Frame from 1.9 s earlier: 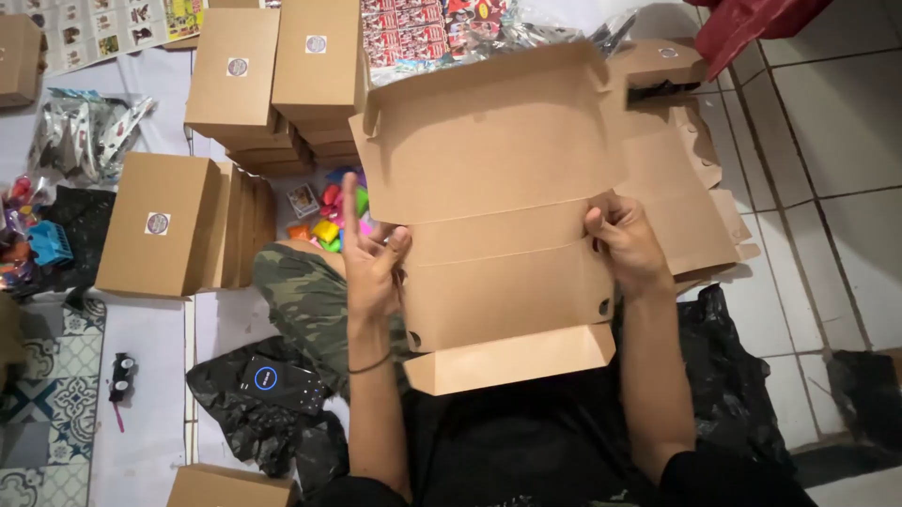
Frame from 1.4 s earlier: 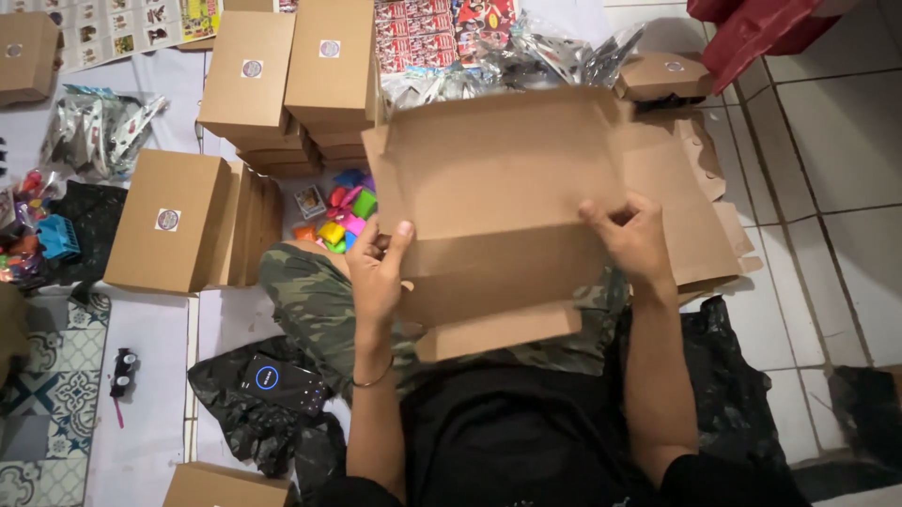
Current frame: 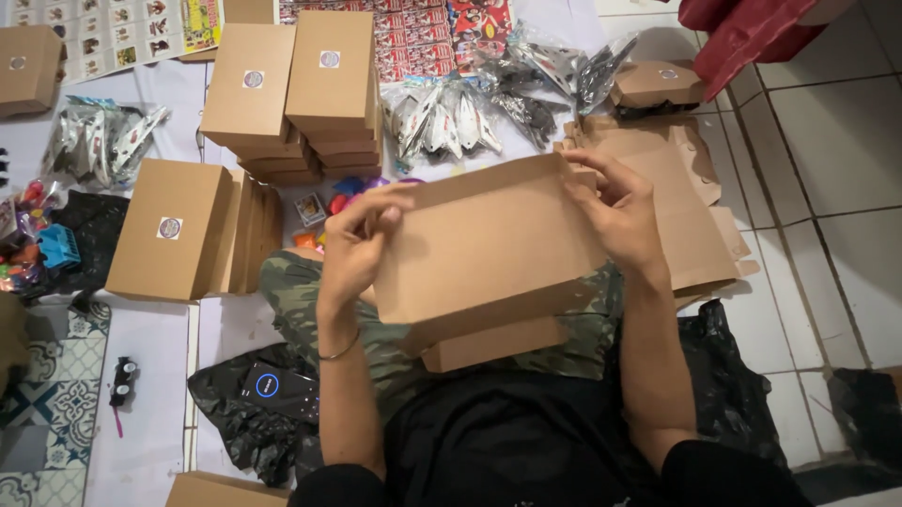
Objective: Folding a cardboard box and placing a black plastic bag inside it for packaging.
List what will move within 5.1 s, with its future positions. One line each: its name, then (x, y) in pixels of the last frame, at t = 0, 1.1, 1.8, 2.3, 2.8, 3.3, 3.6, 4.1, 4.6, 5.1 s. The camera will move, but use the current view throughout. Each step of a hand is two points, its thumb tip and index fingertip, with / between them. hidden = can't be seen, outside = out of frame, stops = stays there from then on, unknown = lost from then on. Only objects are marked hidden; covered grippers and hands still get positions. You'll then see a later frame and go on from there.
brown foldable cardboard box: (486, 256) (500, 272) (501, 279) (501, 282) (500, 287) (495, 213) (514, 193) (526, 203) (495, 245) (473, 236)
left hand: (403, 211)/(413, 202) (507, 222)/(507, 220) (511, 234)/(502, 231) (505, 240)/(497, 228) (493, 249)/(490, 247) (518, 237)/(517, 237) (524, 246)/(519, 230) (460, 265)/(488, 265) (456, 283)/(472, 292) (347, 254)/(354, 279)
right hand: (569, 183)/(570, 149) (542, 215)/(548, 199) (523, 224)/(522, 218) (517, 243)/(517, 230) (499, 255)/(508, 249) (528, 223)/(534, 209) (528, 227)/(532, 226) (591, 207)/(621, 161) (547, 220)/(551, 223) (607, 255)/(634, 164)

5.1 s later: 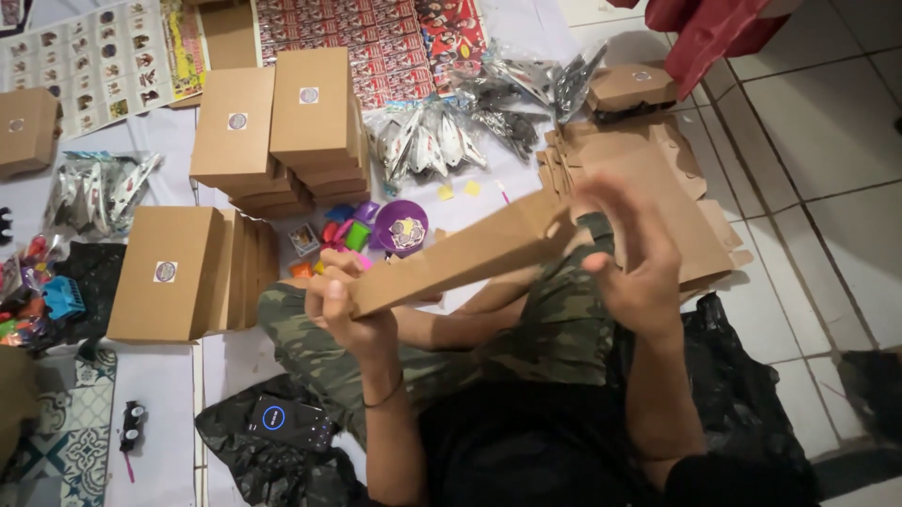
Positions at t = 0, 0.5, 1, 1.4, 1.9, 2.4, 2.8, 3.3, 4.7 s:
brown foldable cardboard box: (458, 256) (487, 265) (489, 292) (478, 301) (473, 303) (472, 309) (468, 315) (480, 302) (478, 215)
left hand: (335, 286)/(345, 309) (425, 273)/(419, 265) (471, 308)/(468, 298) (458, 327)/(476, 301) (471, 330)/(480, 312) (471, 327)/(483, 312) (498, 338)/(493, 300) (470, 303)/(492, 284) (457, 273)/(486, 236)
right hand: (582, 267)/(602, 176) (524, 271)/(531, 266) (512, 296)/(510, 293) (503, 319)/(494, 310) (503, 325)/(495, 318) (493, 325)/(491, 324) (487, 313)/(490, 308) (486, 299)/(455, 296) (479, 264)/(462, 251)

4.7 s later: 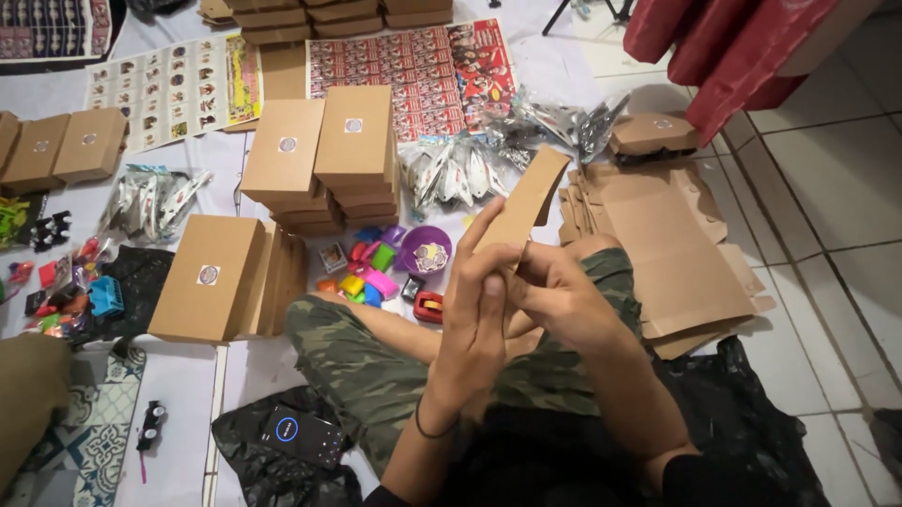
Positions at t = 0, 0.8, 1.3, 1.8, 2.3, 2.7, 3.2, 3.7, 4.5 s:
brown foldable cardboard box: (510, 232) (479, 255) (448, 265) (494, 324) (491, 290) (487, 293) (468, 297) (469, 292) (462, 290)
left hand: (492, 279)/(520, 247) (422, 203)/(412, 186) (395, 200)/(363, 183) (496, 302)/(487, 304) (485, 286)/(482, 283) (487, 286)/(486, 281) (498, 280)/(493, 270) (506, 288)/(498, 278) (482, 292)/(479, 292)
right hand: (506, 281)/(491, 268) (527, 351)/(491, 309) (523, 313)/(515, 301) (538, 301)/(532, 304) (522, 265)/(505, 258) (504, 273)/(506, 263) (499, 282)/(509, 284) (518, 275)/(533, 283) (498, 281)/(516, 293)

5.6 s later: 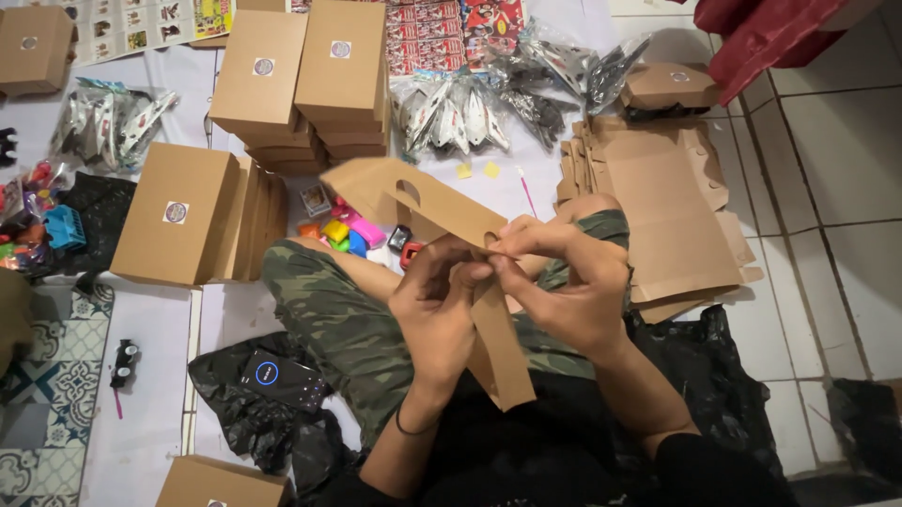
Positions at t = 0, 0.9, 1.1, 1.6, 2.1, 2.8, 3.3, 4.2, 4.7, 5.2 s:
brown foldable cardboard box: (458, 253) (415, 209) (433, 216) (472, 258) (470, 275) (468, 270) (464, 277) (482, 263) (484, 247) (508, 266)
left hand: (489, 255)/(478, 245) (465, 251)/(457, 229) (476, 238)/(468, 242) (471, 251)/(468, 220) (464, 239)/(462, 232) (483, 245)/(472, 238) (485, 263)/(473, 248) (479, 263)/(454, 223) (462, 267)/(473, 273) (377, 274)/(410, 283)
right hand: (486, 250)/(497, 247) (475, 265)/(479, 258) (471, 261)/(478, 246) (479, 227)/(484, 221) (487, 225)/(484, 224) (481, 245)/(481, 240) (491, 274)/(503, 268) (496, 256)/(494, 246) (517, 285)/(522, 260) (624, 202)/(624, 198)

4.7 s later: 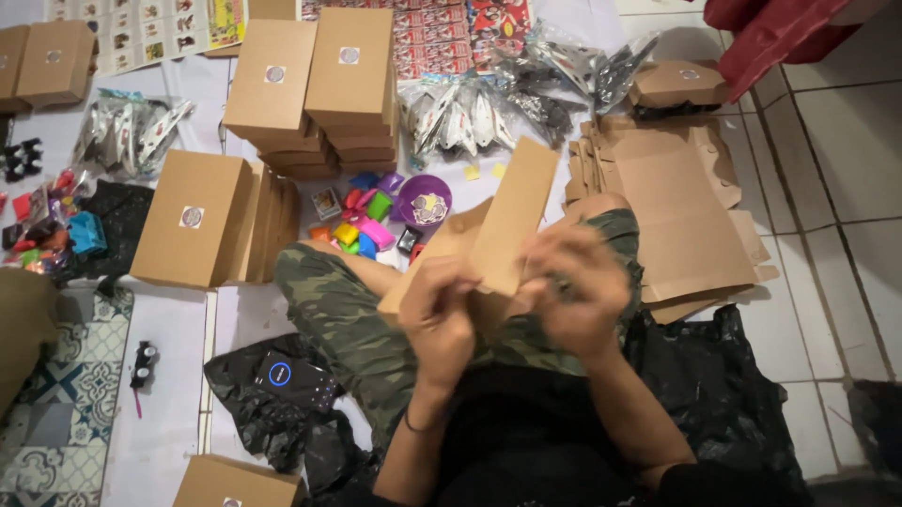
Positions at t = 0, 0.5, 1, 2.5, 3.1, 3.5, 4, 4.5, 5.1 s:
brown foldable cardboard box: (486, 246) (511, 265) (514, 278) (519, 253) (520, 258) (514, 267) (518, 276) (544, 312) (556, 302)
left hand: (466, 267)/(476, 273) (383, 275)/(415, 283) (522, 246)/(516, 240) (521, 278)/(534, 265) (519, 277)/(533, 268) (517, 266)/(530, 260) (520, 286)/(524, 266) (503, 237)/(486, 168) (433, 234)/(472, 207)
right hand: (519, 283)/(525, 260) (627, 200)/(627, 197) (546, 256)/(543, 258) (536, 274)/(541, 280) (534, 278)/(546, 270) (526, 273)/(549, 250) (535, 258)/(533, 246) (506, 232)/(498, 229) (452, 239)/(462, 230)

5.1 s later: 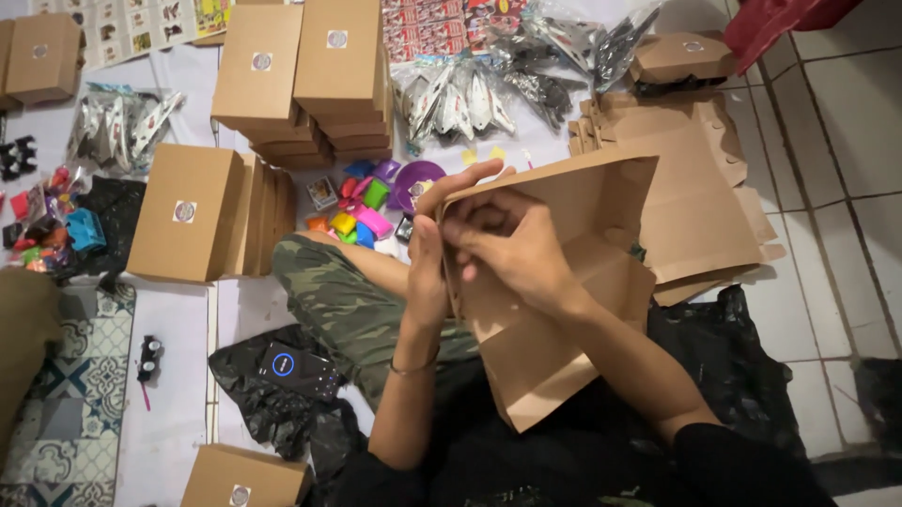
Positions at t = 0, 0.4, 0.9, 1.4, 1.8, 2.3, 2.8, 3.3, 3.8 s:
brown foldable cardboard box: (550, 289) (525, 250) (492, 259) (503, 286) (495, 254) (488, 267) (459, 304) (459, 302) (449, 303)
left hand: (420, 223)/(461, 193) (417, 181)/(422, 159) (478, 222)/(464, 186) (496, 344)/(498, 326) (501, 280)/(497, 277) (498, 268)/(513, 264) unknown
right hand: (443, 227)/(453, 217) (463, 304)/(457, 266) (520, 267)/(491, 246) (499, 328)/(489, 306) (521, 275)/(539, 263) (504, 298)/(533, 254) (536, 269)/(535, 265) (527, 275)/(527, 269) (525, 274)/(525, 269)

